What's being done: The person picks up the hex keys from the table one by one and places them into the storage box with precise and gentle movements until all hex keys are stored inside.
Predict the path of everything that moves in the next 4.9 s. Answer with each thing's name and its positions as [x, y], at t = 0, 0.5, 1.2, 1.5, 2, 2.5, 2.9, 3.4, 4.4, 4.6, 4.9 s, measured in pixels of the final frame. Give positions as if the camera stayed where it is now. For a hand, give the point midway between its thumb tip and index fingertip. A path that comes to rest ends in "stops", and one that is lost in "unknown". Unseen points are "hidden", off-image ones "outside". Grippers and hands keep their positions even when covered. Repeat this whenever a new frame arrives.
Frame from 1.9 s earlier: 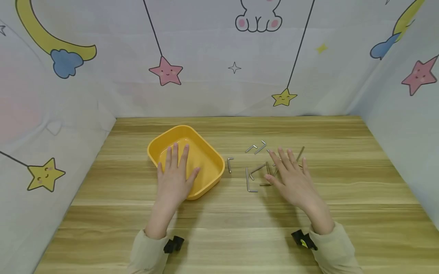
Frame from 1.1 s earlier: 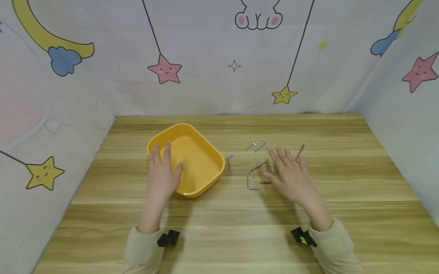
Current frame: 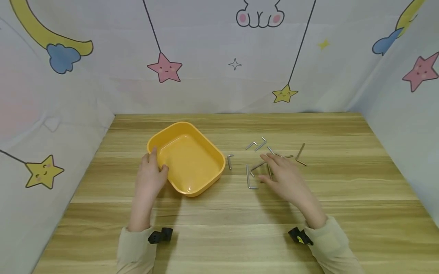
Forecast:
long silver hex key: [248, 178] [248, 178] [248, 178] [248, 178] [247, 178] [248, 177] [246, 176] [245, 176] [239, 165] [237, 164] [231, 163]
right hand: [255, 165] [251, 170] [245, 182] [246, 187] [243, 186] [247, 183] [248, 184] [248, 184] [241, 174] [238, 172] [232, 169]

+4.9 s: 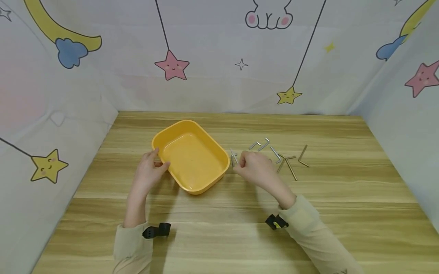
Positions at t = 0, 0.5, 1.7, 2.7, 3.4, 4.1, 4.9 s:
long silver hex key: [237, 162] [224, 158] [202, 158] [198, 167] [199, 168] [200, 173] [200, 173]
right hand: [237, 168] [226, 168] [205, 165] [199, 172] [202, 172] [201, 166] [202, 162]

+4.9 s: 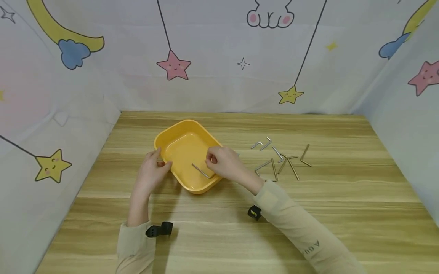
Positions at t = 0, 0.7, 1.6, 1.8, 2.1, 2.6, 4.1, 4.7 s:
right hand: [204, 162] [214, 161] [226, 158] [227, 156] [230, 157] [231, 157] [226, 155] [227, 155]

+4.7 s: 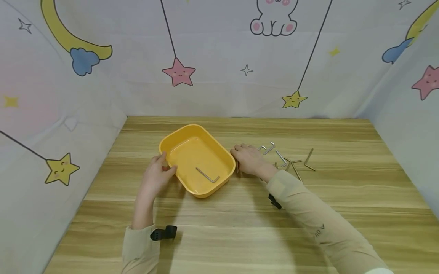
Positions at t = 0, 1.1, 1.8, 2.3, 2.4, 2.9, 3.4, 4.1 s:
short silver hex key: [239, 167] [241, 166] [243, 163] [241, 161] [240, 160] [234, 156] [222, 158] [209, 162]
right hand: [231, 159] [237, 159] [241, 157] [240, 154] [240, 153] [232, 149] [221, 150] [209, 156]

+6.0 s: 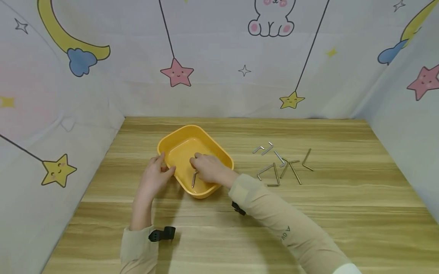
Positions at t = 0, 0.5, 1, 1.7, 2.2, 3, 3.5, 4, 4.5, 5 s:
right hand: [194, 169] [197, 168] [201, 166] [207, 166] [218, 164] [237, 166] [250, 167] [258, 169] stops

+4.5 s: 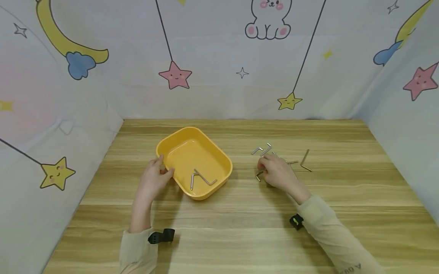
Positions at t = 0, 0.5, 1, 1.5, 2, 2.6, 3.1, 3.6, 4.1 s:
medium silver hex key: [261, 173] [261, 172] [260, 172] [259, 172] [259, 171] [259, 171] [259, 169] [258, 166] [256, 161]

